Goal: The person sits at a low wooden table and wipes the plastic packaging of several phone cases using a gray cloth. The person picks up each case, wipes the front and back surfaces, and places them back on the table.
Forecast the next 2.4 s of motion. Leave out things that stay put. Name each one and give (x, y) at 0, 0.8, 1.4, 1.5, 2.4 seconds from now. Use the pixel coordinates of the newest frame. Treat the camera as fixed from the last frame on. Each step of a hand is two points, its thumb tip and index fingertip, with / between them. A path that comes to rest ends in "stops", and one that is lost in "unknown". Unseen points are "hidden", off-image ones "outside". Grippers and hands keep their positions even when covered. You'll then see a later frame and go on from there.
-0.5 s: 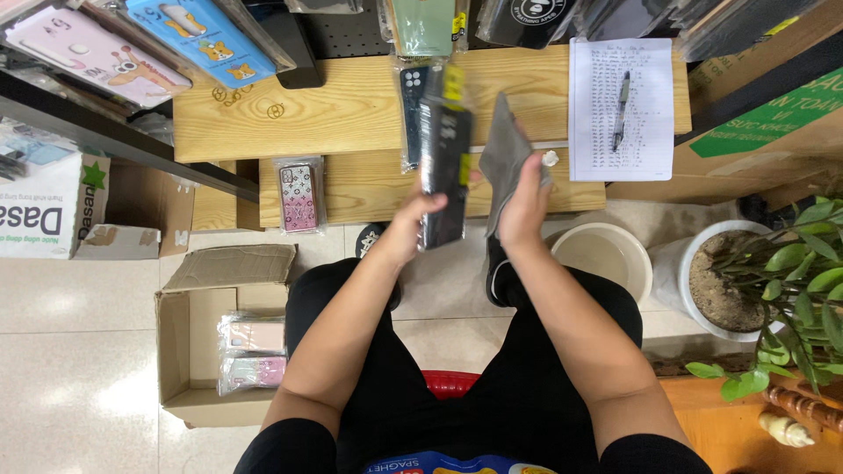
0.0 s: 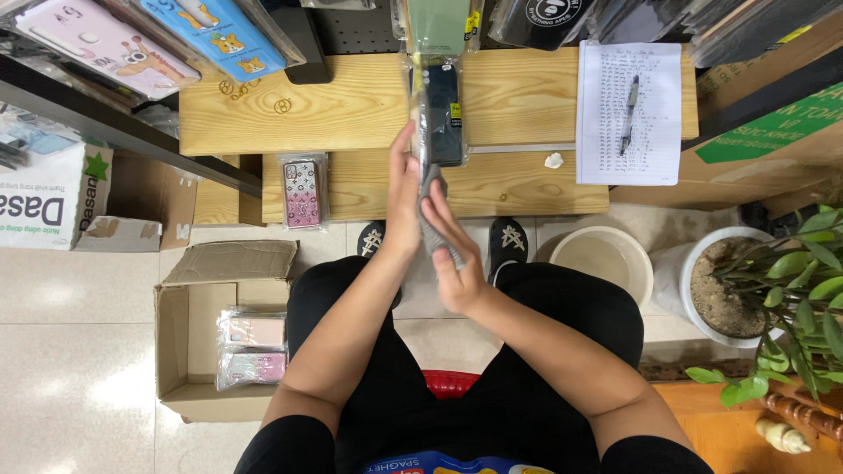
black phone case in plastic packaging: (421, 147) (418, 146) (425, 139) (434, 140) (400, 135)
gray cloth: (436, 226) (462, 230) (453, 223) (462, 212) (428, 242)
left hand: (414, 166)/(413, 132) (418, 154)/(400, 118) (428, 162)/(404, 115) (440, 170)/(419, 119) (407, 155)/(381, 114)
right hand: (444, 255)/(426, 206) (490, 235)/(446, 198) (472, 237)/(438, 195) (489, 224)/(452, 178) (460, 235)/(426, 192)

